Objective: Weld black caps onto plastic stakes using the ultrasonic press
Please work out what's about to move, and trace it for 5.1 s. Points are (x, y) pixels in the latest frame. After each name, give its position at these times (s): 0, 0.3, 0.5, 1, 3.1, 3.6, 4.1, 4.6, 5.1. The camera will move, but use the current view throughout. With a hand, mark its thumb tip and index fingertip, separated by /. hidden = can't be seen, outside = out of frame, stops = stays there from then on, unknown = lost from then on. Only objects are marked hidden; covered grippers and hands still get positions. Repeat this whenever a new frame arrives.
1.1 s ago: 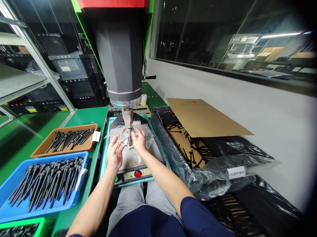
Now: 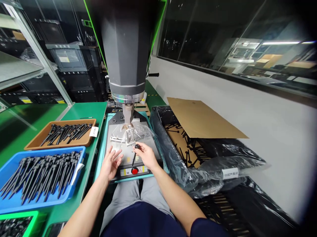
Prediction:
black plastic stake with cap: (135, 154) (131, 153) (130, 153) (94, 161) hidden hidden hidden hidden hidden
black plastic stake: hidden hidden hidden hidden hidden hidden (183, 208) (134, 169) (135, 170)
small black cap: hidden hidden hidden hidden hidden (2, 211) (102, 157) (126, 162) (129, 164)
left hand: (117, 150)/(113, 145) (131, 160)/(129, 153) (131, 159)/(131, 157) (94, 168)/(95, 166) outside (7, 211)/(3, 210) (103, 161)/(101, 157) (127, 167)/(124, 162) (127, 167)/(126, 163)
right hand: (135, 149)/(134, 144) (128, 156)/(128, 148) (127, 156)/(128, 148) (121, 163)/(122, 152) unknown

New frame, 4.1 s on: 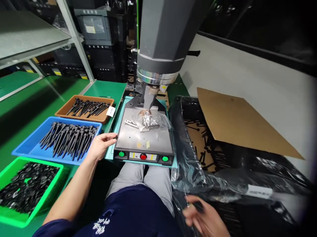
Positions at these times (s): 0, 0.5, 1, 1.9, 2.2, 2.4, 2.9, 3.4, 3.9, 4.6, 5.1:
black plastic stake: (188, 205) (145, 155) (145, 157) (154, 161) (158, 150) (153, 133) (149, 128) (146, 121) stops
small black cap: (116, 137) (139, 147) (141, 149) (152, 146) (158, 137) (154, 128) (152, 122) (149, 114) (147, 112) hidden hidden
clear plastic film: (150, 121) (150, 121) (150, 121) (150, 121) (150, 121) (150, 121) (146, 118) (143, 118) (142, 117) (146, 118) (147, 118)
left hand: (117, 140)/(115, 136) (139, 151)/(137, 146) (139, 152)/(138, 148) (151, 147)/(150, 141) (146, 126)/(150, 127) (139, 123)/(143, 122) (140, 121)/(138, 122) (139, 118)/(137, 118) (138, 114)/(136, 115) (144, 121)/(142, 121) (148, 124)/(146, 124)
right hand: (194, 201)/(185, 198) (145, 156)/(143, 158) (144, 155)/(142, 160) (155, 146)/(150, 145) (159, 137)/(157, 136) (155, 130)/(155, 127) (150, 122)/(150, 119) (147, 115)/(148, 112) (146, 112)/(146, 109) (166, 111)/(161, 112) (169, 113)/(165, 113)

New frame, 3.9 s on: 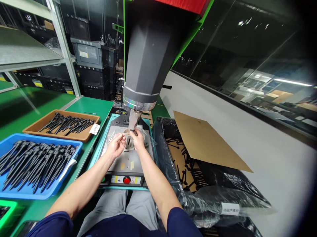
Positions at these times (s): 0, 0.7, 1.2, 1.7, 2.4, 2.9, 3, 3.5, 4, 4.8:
clear plastic film: (127, 136) (130, 137) (132, 137) (131, 137) (131, 138) (134, 138) (134, 138) (134, 138) (134, 138) (135, 141)
left hand: (123, 134)/(121, 134) (128, 141)/(126, 140) (132, 144)/(130, 144) (131, 144)/(130, 144) (131, 146)/(129, 145) (106, 170)/(102, 162) (105, 173)/(100, 163) (103, 176)/(101, 165) (108, 172)/(109, 166) (119, 147)/(117, 141)
right hand: (131, 131)/(131, 128) (149, 132)/(144, 132) (152, 133)/(148, 133) (150, 137)/(146, 135) (151, 137)/(145, 137) (152, 170)/(156, 164) (151, 174)/(156, 167) (151, 178)/(156, 169) (150, 178)/(156, 169) (151, 180)/(157, 172)

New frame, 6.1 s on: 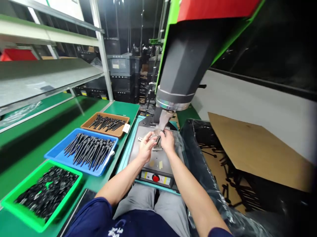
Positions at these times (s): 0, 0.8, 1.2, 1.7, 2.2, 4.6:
black plastic stake: (159, 138) (163, 166) (156, 161) (152, 161) (96, 157) hidden
small black cap: hidden (169, 160) (160, 158) (156, 158) hidden hidden
left hand: (154, 139)/(151, 133) (153, 160)/(152, 160) (160, 168)/(160, 166) (157, 167)/(157, 165) (102, 155)/(101, 154) unknown
right hand: (161, 132)/(160, 130) (166, 161)/(166, 158) (159, 165)/(161, 157) (157, 163)/(156, 157) (152, 168)/(151, 163) unknown

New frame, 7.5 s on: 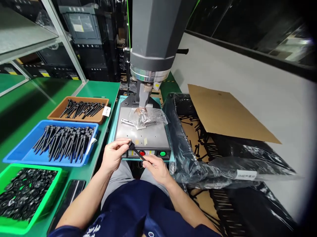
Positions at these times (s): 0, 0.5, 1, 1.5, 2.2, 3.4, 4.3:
black plastic stake: (139, 155) (139, 152) (151, 157) (148, 135) (142, 117) stops
small black cap: (131, 144) (134, 141) (149, 142) (148, 123) (144, 110) hidden hidden
clear plastic film: (147, 118) (147, 118) (147, 118) (147, 118) (141, 118) (139, 114) (140, 115)
left hand: (128, 146)/(127, 143) (133, 142)/(132, 140) (148, 146)/(147, 141) (132, 123)/(135, 122) (133, 119)/(131, 120) (127, 115)/(124, 111) (129, 118)/(121, 112)
right hand: (144, 161)/(142, 166) (146, 161)/(140, 163) (151, 144)/(147, 149) (147, 123)/(147, 121) (142, 111)/(142, 108) (160, 104)/(156, 104) (161, 109)/(155, 108)

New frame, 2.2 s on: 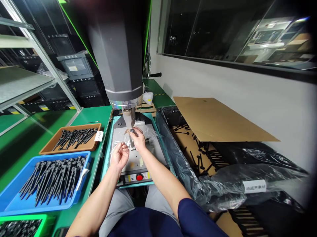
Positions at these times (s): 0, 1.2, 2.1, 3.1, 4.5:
left hand: (122, 142)/(121, 144) (117, 139)/(114, 135) (119, 141)/(113, 136) (110, 174)/(101, 169) (131, 153)/(131, 148)
right hand: (131, 132)/(131, 129) (149, 122)/(145, 123) (151, 126)/(145, 126) (164, 161)/(167, 156) (163, 174)/(168, 164)

